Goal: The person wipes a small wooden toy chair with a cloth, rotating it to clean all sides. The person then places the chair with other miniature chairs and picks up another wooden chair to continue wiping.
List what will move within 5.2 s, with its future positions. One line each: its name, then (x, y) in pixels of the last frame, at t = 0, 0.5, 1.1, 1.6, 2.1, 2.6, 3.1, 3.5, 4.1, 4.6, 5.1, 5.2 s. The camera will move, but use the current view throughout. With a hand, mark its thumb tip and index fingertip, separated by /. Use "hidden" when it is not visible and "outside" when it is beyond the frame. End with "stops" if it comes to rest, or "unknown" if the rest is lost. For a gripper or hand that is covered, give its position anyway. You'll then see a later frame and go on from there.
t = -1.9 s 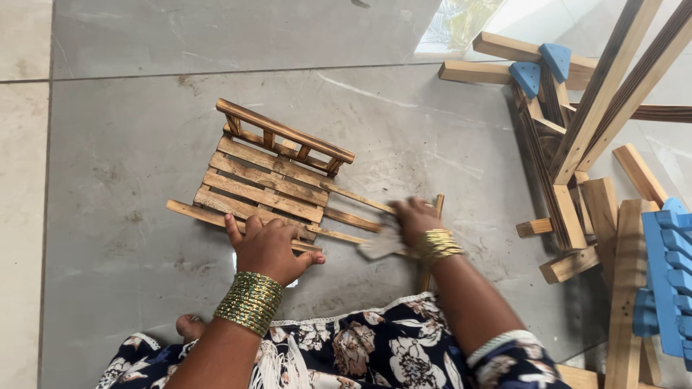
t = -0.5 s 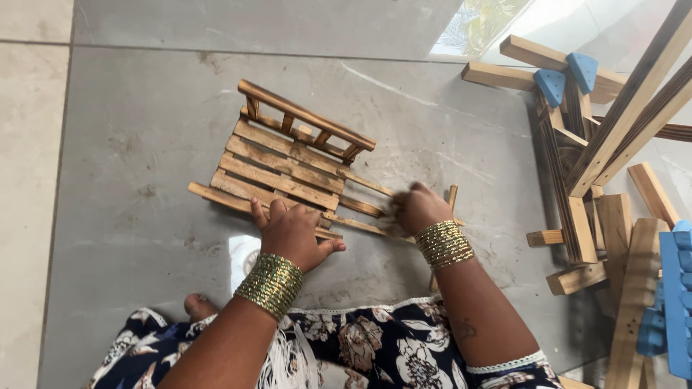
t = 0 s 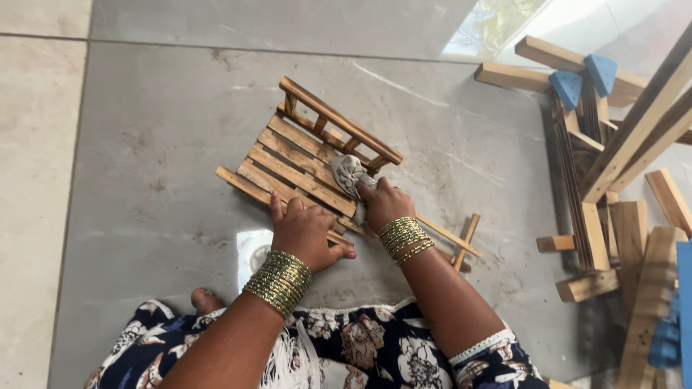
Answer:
small scorched-wood toy chair with long poles (cart-like): (319, 176) (326, 179) (326, 178) (326, 178) (321, 183) (316, 180) (321, 179) (318, 167) (327, 182) (340, 194) (326, 186) (332, 181)
off-white wiping cloth: (348, 173) (408, 226) (371, 226) (357, 209) (362, 203) (397, 225) (427, 245) (598, 251) (389, 204) (422, 196) (386, 162) (381, 165)
left hand: (356, 257)/(330, 228) (356, 257)/(328, 229) (353, 254)/(326, 226) (356, 256)/(328, 227) (353, 257)/(328, 224) (351, 254)/(325, 222) (352, 252)/(324, 225) (319, 202)/(288, 192) (213, 168)/(248, 187) (224, 171)/(258, 190) (247, 187)/(251, 193) (249, 184)/(254, 190)
right hand: (374, 206)/(358, 185) (426, 227)/(421, 218) (381, 233)/(385, 228) (363, 217)/(365, 214) (366, 216)/(366, 210) (357, 207)/(354, 192) (443, 229)/(448, 227) (639, 234)/(654, 223) (397, 190)/(409, 167) (451, 202)/(455, 188) (367, 205)/(363, 194) (370, 199)/(371, 183)

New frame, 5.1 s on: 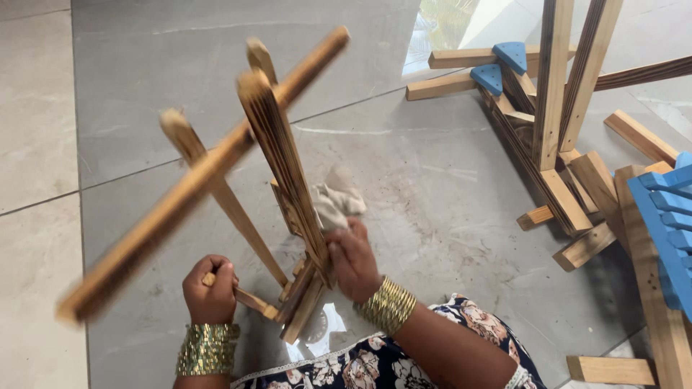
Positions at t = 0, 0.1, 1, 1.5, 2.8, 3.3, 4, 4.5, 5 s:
small scorched-wood toy chair with long poles (cart-like): (297, 240) (302, 234) (305, 231) (313, 238) (326, 224) (318, 221) (309, 227) (333, 223) (307, 227)
off-white wiping cloth: (337, 202) (342, 204) (373, 211) (365, 279) (347, 252) (337, 106) (319, 135) (437, 154) (243, 109)
left hand: (227, 266)/(232, 270) (228, 263)/(234, 266) (228, 267)/(236, 267) (232, 265)/(239, 267) (262, 241)/(264, 245) (263, 241)/(265, 242) (259, 242)/(261, 245) (268, 245)/(270, 249) (347, 265)/(298, 217)
right hand: (335, 245)/(327, 236) (343, 237)/(340, 223) (397, 204)/(400, 182) (391, 254)/(371, 247) (356, 282)/(361, 265) (317, 139)/(321, 132) (330, 163)/(347, 110) (469, 52)/outside outside/(267, 34)

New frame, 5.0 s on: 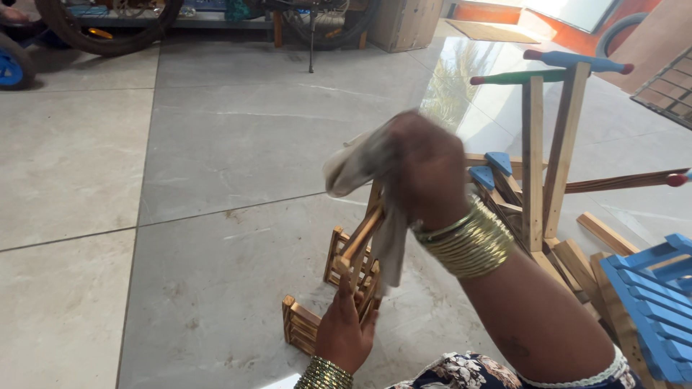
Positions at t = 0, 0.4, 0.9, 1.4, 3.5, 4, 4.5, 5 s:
small scorched-wood toy chair with long poles (cart-like): (348, 279) (356, 269) (358, 275) (361, 261) (360, 278) (359, 278) (357, 278) (354, 283)
off-white wiping cloth: (370, 178) (386, 171) (425, 159) (350, 301) (447, 168) (449, 251) (453, 281) (373, 197)
left hand: (379, 317)/(342, 269) (362, 320)/(338, 267) (362, 319)/(338, 265) (355, 317)/(339, 268) (346, 315)/(336, 266) stops
right hand: (400, 124)/(389, 141) (408, 133)/(390, 151) (494, 138)/(458, 127) (368, 326)/(359, 313) (460, 172)/(453, 160) (454, 255)/(458, 243) (451, 281)/(447, 280) (398, 179)/(398, 163)

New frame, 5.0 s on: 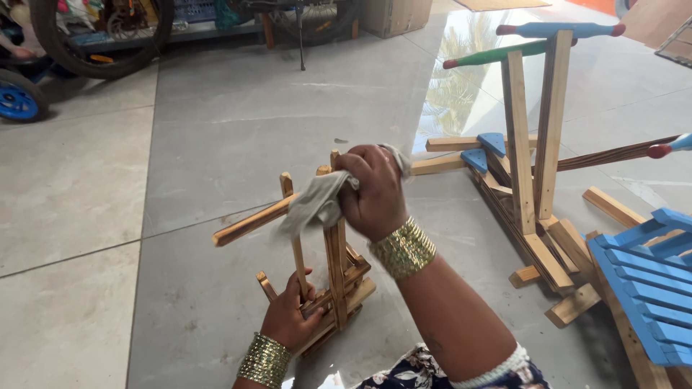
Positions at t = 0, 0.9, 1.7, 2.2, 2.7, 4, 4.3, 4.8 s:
small scorched-wood toy chair with long poles (cart-like): (333, 279) (332, 274) (331, 277) (316, 300) (317, 300) (336, 274) (331, 277) (340, 262)
off-white wiping cloth: (322, 199) (391, 189) (356, 333) (341, 266) (334, 267) (362, 152) (398, 236) (317, 292)
left hand: (321, 311)/(308, 268) (323, 306)/(310, 272) (326, 311)/(307, 283) (328, 310)/(312, 286) (326, 307)/(310, 287) (328, 303)/(315, 287) (328, 307)/(312, 289) (312, 327)/(314, 284)
right hand: (345, 178)/(344, 163) (373, 186)/(374, 173) (338, 329)/(335, 317) (309, 263)/(316, 242) (311, 254)/(355, 224) (399, 147)/(379, 140) (421, 235)/(419, 223) (315, 326)/(314, 322)

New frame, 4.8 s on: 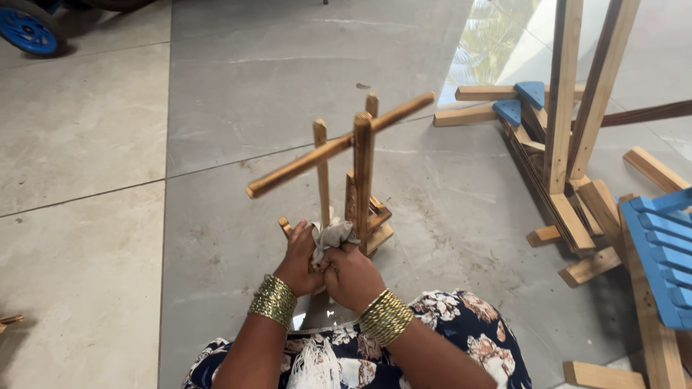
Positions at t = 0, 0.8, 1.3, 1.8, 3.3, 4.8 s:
small scorched-wood toy chair with long poles (cart-like): (357, 211) (343, 227) (331, 220) (329, 198) (350, 223) (349, 213)
off-white wiping cloth: (333, 238) (407, 217) (365, 212) (325, 251) (414, 233) (367, 246)
left hand: (328, 269)/(330, 231) (328, 265)/(322, 239) (321, 264)/(316, 240) (324, 261)/(318, 236) (331, 264)/(325, 242) (338, 244)/(330, 233)
right hand: (330, 269)/(330, 265) (407, 217)/(411, 211) (369, 223)/(364, 216) (348, 226)/(354, 201) (416, 235)/(410, 221) (348, 263)/(368, 242)

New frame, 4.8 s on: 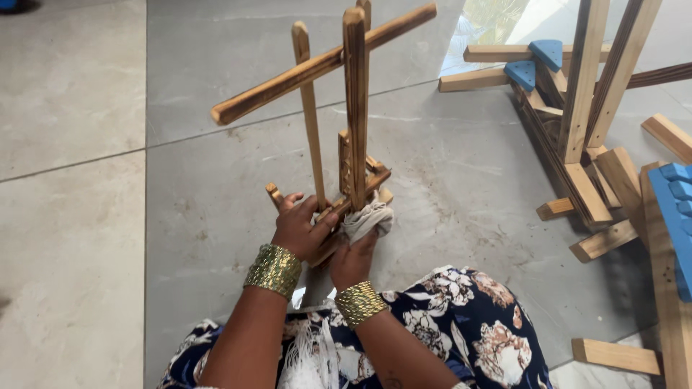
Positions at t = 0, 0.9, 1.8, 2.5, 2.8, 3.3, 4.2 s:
small scorched-wood toy chair with long poles (cart-like): (348, 184) (354, 184) (345, 191) (295, 184) (268, 183) (273, 193) (275, 195)
off-white wiping cloth: (368, 219) (335, 261) (361, 234) (369, 208) (351, 224) (340, 244) (379, 189)
left hand: (336, 217)/(327, 205) (341, 212)/(331, 201) (331, 232)/(292, 210) (278, 217)/(281, 218) (255, 210)/(276, 226) (258, 220)/(292, 220) (256, 219)/(287, 226)
right hand: (346, 237)/(368, 215) (326, 278)/(325, 263) (352, 242)/(356, 236) (349, 237)/(359, 216) (355, 228)/(347, 221) (336, 279)/(324, 257) (365, 222)/(368, 201)

